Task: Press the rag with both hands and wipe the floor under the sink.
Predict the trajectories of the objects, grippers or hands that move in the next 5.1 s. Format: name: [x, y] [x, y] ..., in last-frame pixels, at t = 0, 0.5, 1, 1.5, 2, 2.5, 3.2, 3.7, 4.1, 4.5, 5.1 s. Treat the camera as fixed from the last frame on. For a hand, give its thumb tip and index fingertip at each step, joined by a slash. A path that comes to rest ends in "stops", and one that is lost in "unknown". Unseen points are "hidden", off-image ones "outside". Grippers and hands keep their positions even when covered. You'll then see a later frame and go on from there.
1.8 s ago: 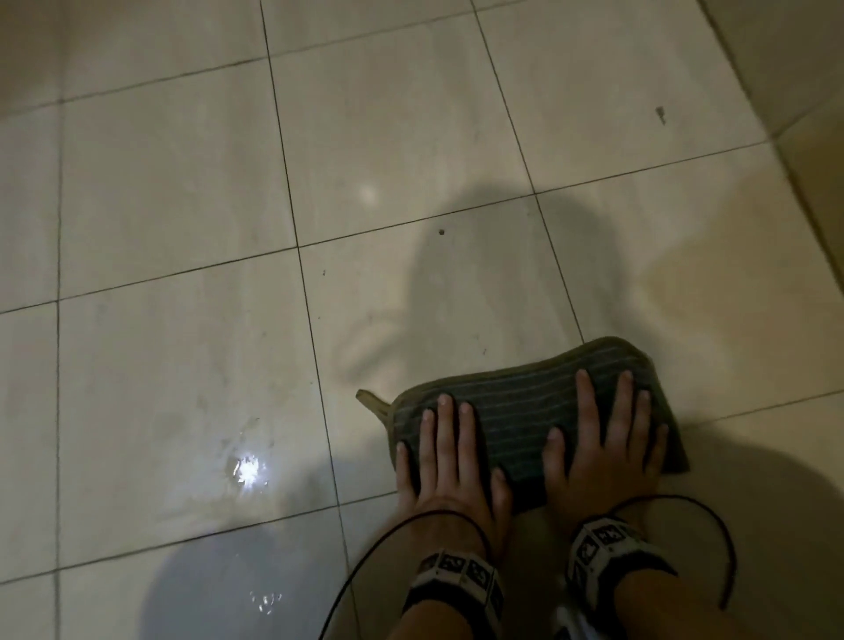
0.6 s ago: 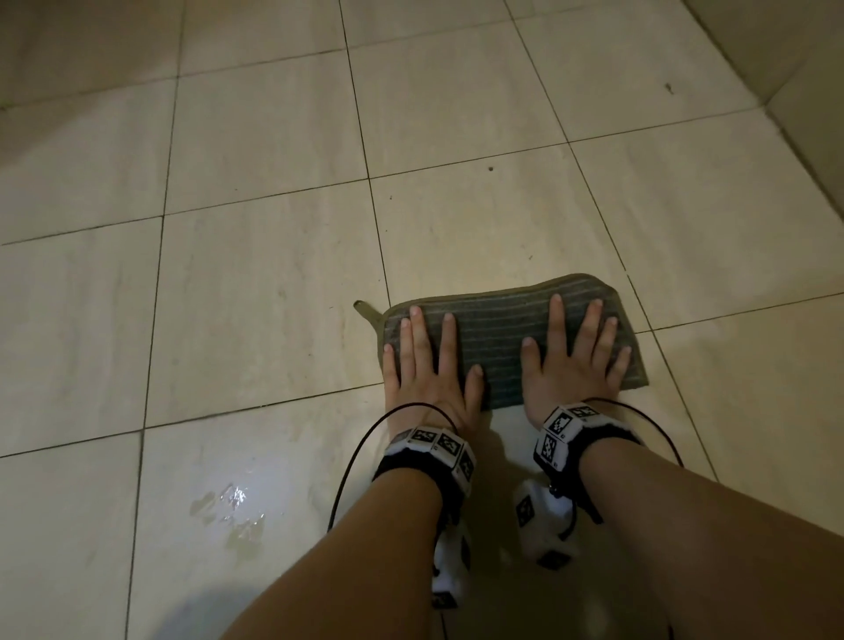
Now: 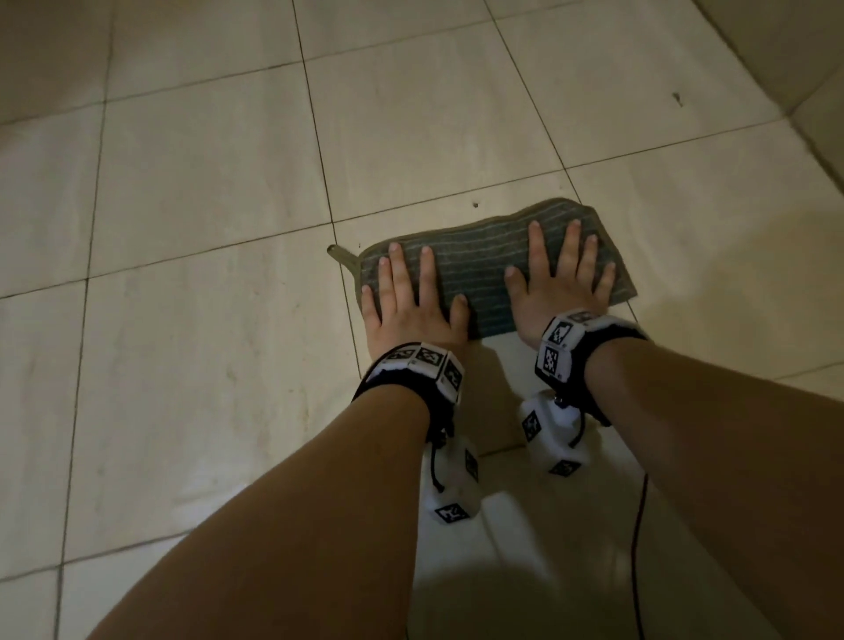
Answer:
green striped rag: [491, 271] [531, 191] [512, 221] [372, 330] [392, 499] outside [199, 463] [231, 333] [255, 517] [258, 519] [420, 409]
left hand: [460, 293]/[422, 244] [519, 204]/[496, 159] [485, 237]/[458, 187] [346, 356]/[309, 302] [360, 557]/[309, 480] outside [153, 500]/[129, 433] [201, 354]/[167, 302] [206, 538]/[202, 491] [240, 587]/[258, 509] [405, 453]/[406, 387]
right hand: [511, 265]/[537, 224] [539, 195]/[557, 157] [529, 215]/[561, 181] [390, 329]/[410, 277] [412, 484]/[425, 414] outside/[380, 563] [233, 443]/[280, 379] [255, 338]/[281, 282] [274, 524]/[328, 463] [264, 549]/[290, 466] [432, 418]/[462, 361]

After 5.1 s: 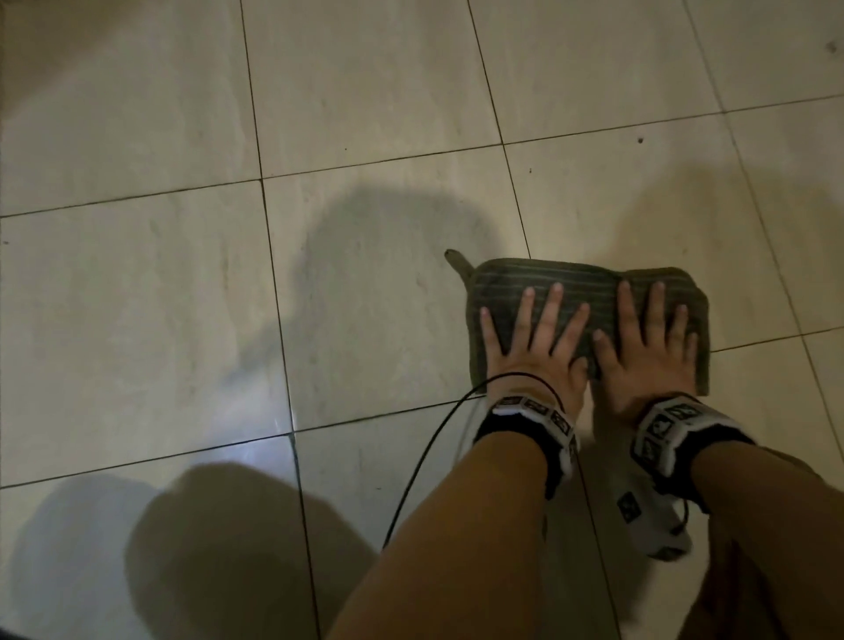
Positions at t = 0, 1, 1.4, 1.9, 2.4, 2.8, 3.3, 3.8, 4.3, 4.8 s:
green striped rag: [589, 326] [436, 427] [449, 409] [461, 383] [487, 361] [507, 434] [424, 279] [408, 196] [413, 364] [411, 363]
left hand: [582, 360]/[582, 306] [446, 461]/[426, 412] [468, 473]/[439, 395] [484, 426]/[464, 356] [477, 389]/[466, 329] [507, 486]/[493, 420] [426, 305]/[412, 254] [416, 222]/[401, 170] [416, 389]/[403, 352] [399, 364]/[377, 320]
right hand: [598, 334]/[630, 287] [447, 445]/[467, 385] [464, 419]/[482, 382] [475, 410]/[487, 386] [492, 369]/[507, 331] [519, 445]/[531, 401] [432, 290]/[456, 234] [414, 205]/[436, 150] [416, 392]/[443, 329] [423, 385]/[443, 325]

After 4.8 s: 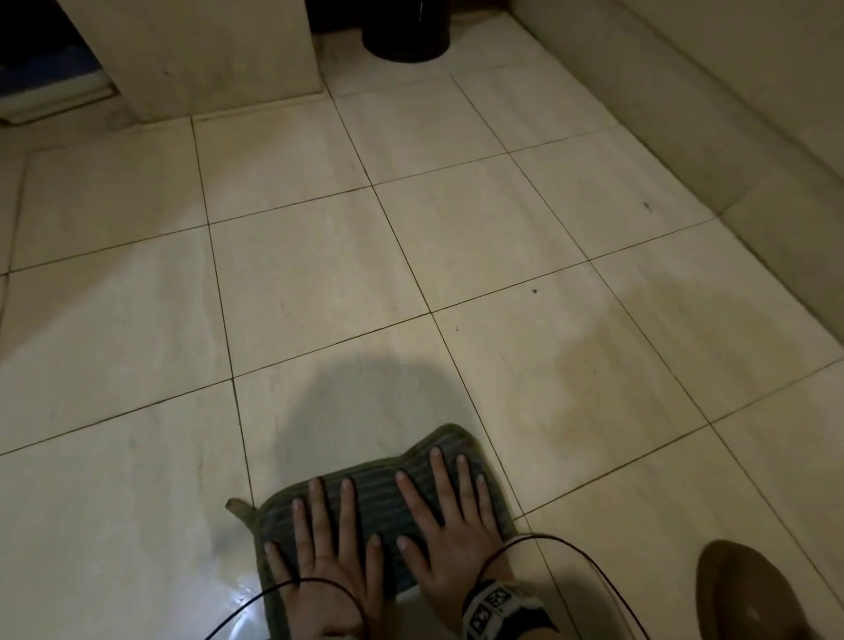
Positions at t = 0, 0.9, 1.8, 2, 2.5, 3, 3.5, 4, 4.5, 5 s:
green striped rag: [385, 525] [371, 451] [404, 501] [414, 409] [481, 440] [419, 467] [320, 566] outside [221, 555] [215, 537]
left hand: [373, 530]/[348, 486] [366, 452]/[325, 406] [399, 507]/[370, 452] [410, 401]/[385, 362] [466, 445]/[450, 397] [403, 470]/[371, 424] [282, 582]/[256, 529] outside [198, 565]/[152, 543] [199, 551]/[147, 541]
right hand: [399, 548]/[409, 479] [386, 451]/[392, 404] [405, 513]/[411, 475] [422, 411]/[433, 370] [494, 445]/[509, 398] [434, 471]/[441, 423] [326, 580]/[341, 514] outside/[371, 621] [231, 561]/[218, 511] [227, 532]/[200, 501]

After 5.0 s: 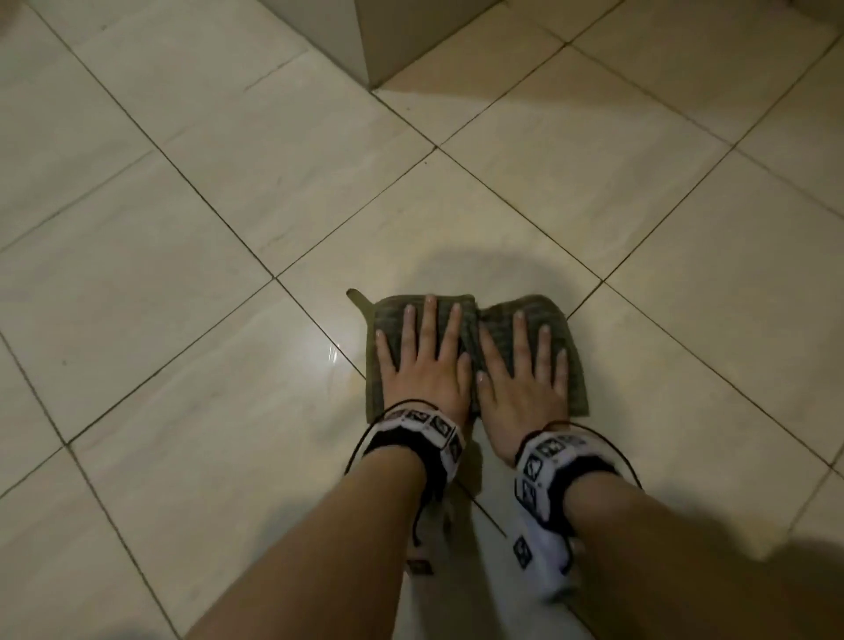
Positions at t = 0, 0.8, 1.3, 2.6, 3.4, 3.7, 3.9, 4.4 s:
green striped rag: [475, 356] [479, 284] [485, 417] [451, 402] [418, 290] [425, 294] [464, 202] [364, 319]
left hand: [462, 351]/[451, 306] [454, 280]/[429, 243] [475, 435]/[452, 386] [437, 396]/[417, 360] [407, 282]/[400, 254] [421, 287]/[438, 252] [458, 192]/[467, 151] [353, 316]/[350, 297]
right hand: [485, 365]/[491, 324] [487, 282]/[495, 237] [492, 408]/[500, 373] [466, 393]/[475, 363] [429, 281]/[455, 265] [416, 297]/[450, 280] [463, 205]/[498, 175] [363, 332]/[393, 293]

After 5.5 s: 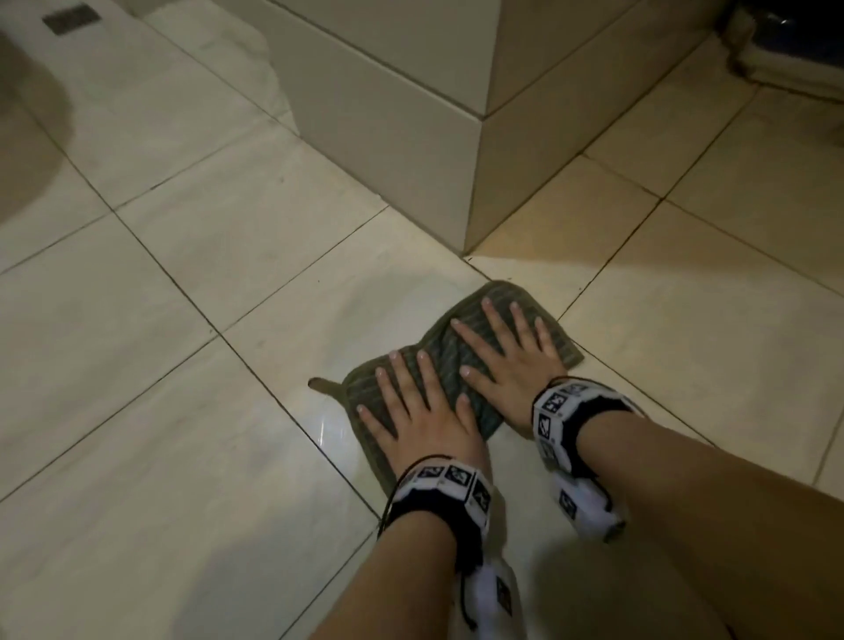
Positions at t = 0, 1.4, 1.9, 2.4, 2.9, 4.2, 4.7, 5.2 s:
green striped rag: [455, 384] [469, 443] [373, 337] [304, 268] [340, 310] [304, 277] [297, 236] [258, 206]
left hand: [461, 395]/[419, 354] [477, 470]/[421, 449] [378, 365]/[325, 348] [301, 281]/[250, 268] [345, 336]/[297, 320] [310, 309]/[271, 285] [296, 249]/[266, 226] [248, 221]/[220, 191]
right hand: [462, 363]/[460, 316] [483, 425]/[469, 371] [380, 320]/[368, 277] [315, 256]/[302, 218] [346, 295]/[333, 254] [305, 256]/[312, 225] [309, 228]/[308, 191] [267, 201]/[280, 168]

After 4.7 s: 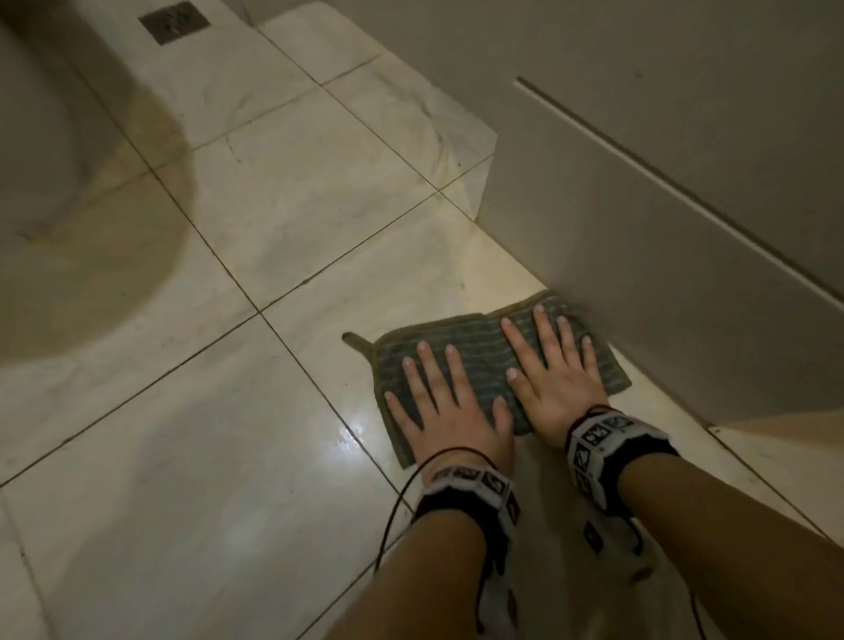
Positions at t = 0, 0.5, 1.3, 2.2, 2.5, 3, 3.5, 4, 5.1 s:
green striped rag: [496, 375] [435, 319] [466, 512] [411, 292] [370, 283] [184, 443] [404, 289] [402, 299] [397, 285]
left hand: [499, 396]/[448, 349] [428, 343]/[391, 297] [465, 554]/[407, 486] [414, 319]/[374, 277] [373, 309]/[328, 273] [186, 469]/[112, 446] [417, 314]/[370, 278] [414, 326]/[372, 284] [414, 317]/[372, 277]
right hand: [511, 365]/[513, 318] [447, 314]/[460, 269] [481, 501]/[485, 434] [408, 286]/[428, 230] [368, 276]/[383, 218] [193, 437]/[196, 365] [412, 265]/[420, 216] [414, 272]/[430, 221] [399, 265]/[414, 214]

